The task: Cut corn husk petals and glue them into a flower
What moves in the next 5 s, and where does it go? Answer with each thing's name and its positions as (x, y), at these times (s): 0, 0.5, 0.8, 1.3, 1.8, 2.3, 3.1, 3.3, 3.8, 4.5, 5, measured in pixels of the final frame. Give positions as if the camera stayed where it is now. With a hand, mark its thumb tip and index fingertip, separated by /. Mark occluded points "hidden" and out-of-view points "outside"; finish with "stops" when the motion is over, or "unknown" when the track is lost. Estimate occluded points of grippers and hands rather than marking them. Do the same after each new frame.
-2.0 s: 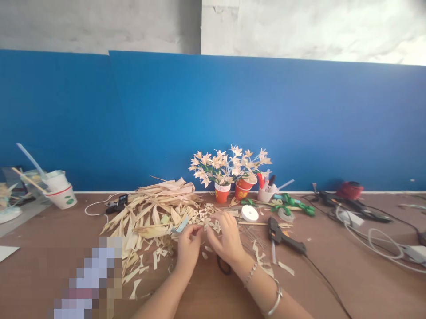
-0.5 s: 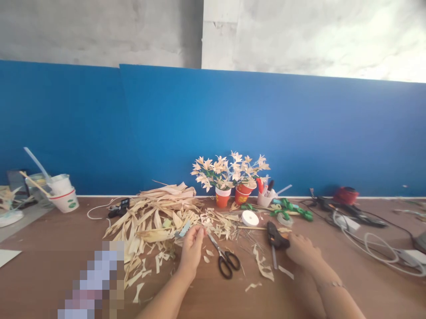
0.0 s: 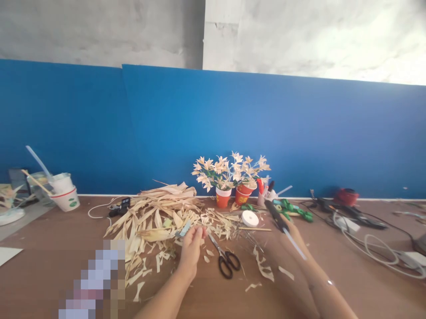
black hot glue gun: (277, 217) (228, 210) (227, 211) (227, 213) (225, 213) (222, 217) (216, 221) (216, 222) (224, 225) (216, 237) (215, 237)
left hand: (202, 226)/(205, 232) (206, 228)/(208, 237) (208, 229)/(210, 239) (210, 231)/(211, 241) (211, 235)/(210, 235) (207, 234)/(208, 237) (208, 233)/(209, 237) (209, 233)/(209, 236) (203, 229)/(203, 234) (199, 226)/(201, 231) (199, 227)/(201, 233)
right hand: (274, 224)/(273, 217) (218, 219)/(218, 218) (218, 221)/(219, 219) (218, 224)/(218, 221) (218, 223)/(216, 219) (216, 229)/(215, 224) (215, 233)/(212, 224) (214, 234)/(211, 225) (217, 228)/(218, 230) (218, 241)/(219, 240) (218, 241)/(219, 240)

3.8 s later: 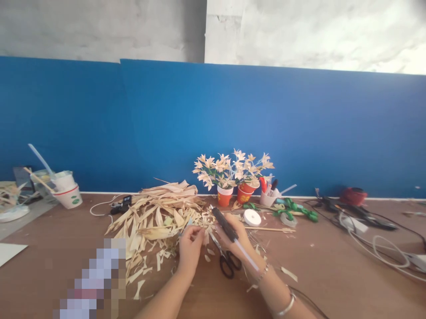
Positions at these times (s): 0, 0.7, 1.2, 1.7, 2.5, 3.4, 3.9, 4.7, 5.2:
black hot glue gun: (225, 225) (216, 237) (216, 236) (216, 237) (216, 237) (237, 253) (275, 237) stops
right hand: (218, 227)/(219, 229) (219, 240)/(220, 239) (219, 240)/(221, 239) (218, 241)/(220, 239) (219, 241)/(221, 239) (250, 255)/(241, 254) (289, 245)/(278, 234) (215, 252)/(210, 253) (218, 251)/(208, 250)

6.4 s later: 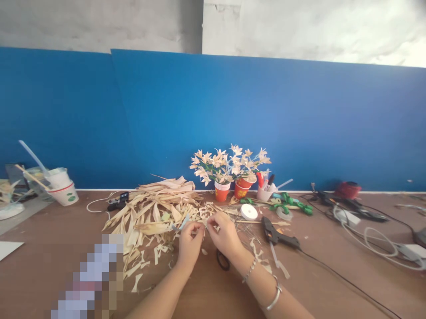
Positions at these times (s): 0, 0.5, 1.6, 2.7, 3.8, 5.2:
right hand: (211, 224)/(209, 226) (212, 224)/(209, 226) (212, 223)/(209, 225) (215, 213)/(209, 214) (210, 219)/(210, 222) (210, 219)/(210, 224)

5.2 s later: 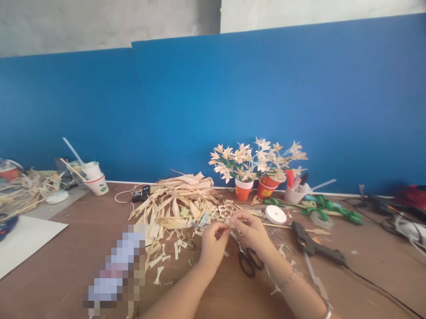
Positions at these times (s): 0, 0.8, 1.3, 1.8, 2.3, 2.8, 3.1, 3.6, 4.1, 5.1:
black hot glue gun: (305, 241) (305, 241) (305, 241) (302, 240) (307, 224) (243, 243) (243, 242) (242, 242) (243, 242) (251, 233)
right hand: (232, 219)/(232, 224) (234, 217)/(235, 223) (300, 224)/(292, 222) (328, 251)/(311, 234) (292, 226)/(288, 216) (245, 247)/(242, 243) (246, 247)/(242, 243) (244, 246)/(243, 245) (246, 248)/(242, 244) (247, 235)/(248, 240)

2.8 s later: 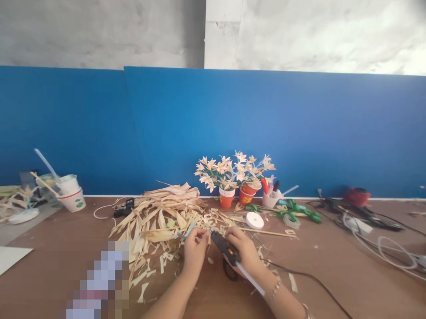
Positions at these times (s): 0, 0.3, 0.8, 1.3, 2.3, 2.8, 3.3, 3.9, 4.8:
black hot glue gun: (225, 248) (225, 247) (225, 247) (225, 247) (232, 237) (268, 236) (280, 242) stops
right hand: (228, 252)/(225, 248) (228, 252)/(225, 248) (226, 251)/(226, 250) (229, 253)/(225, 250) (229, 240)/(230, 245) (278, 248)/(269, 237) (242, 245)/(237, 249) (218, 234)/(214, 235) (218, 232)/(212, 229)

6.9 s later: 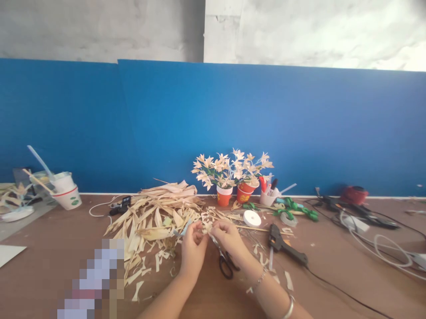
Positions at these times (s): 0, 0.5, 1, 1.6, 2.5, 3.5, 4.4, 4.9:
left hand: (206, 234)/(202, 225) (209, 233)/(207, 231) (209, 234)/(207, 234) (206, 237)/(209, 234) (208, 236)/(209, 236) (208, 234)/(206, 236) (208, 236)/(207, 237) (202, 234)/(202, 236)
right hand: (213, 229)/(216, 237) (211, 231)/(211, 238) (213, 230)/(212, 237) (211, 235)/(208, 234) (210, 233)/(208, 234) (213, 230)/(213, 236) (214, 231)/(214, 234) (209, 232)/(211, 239)

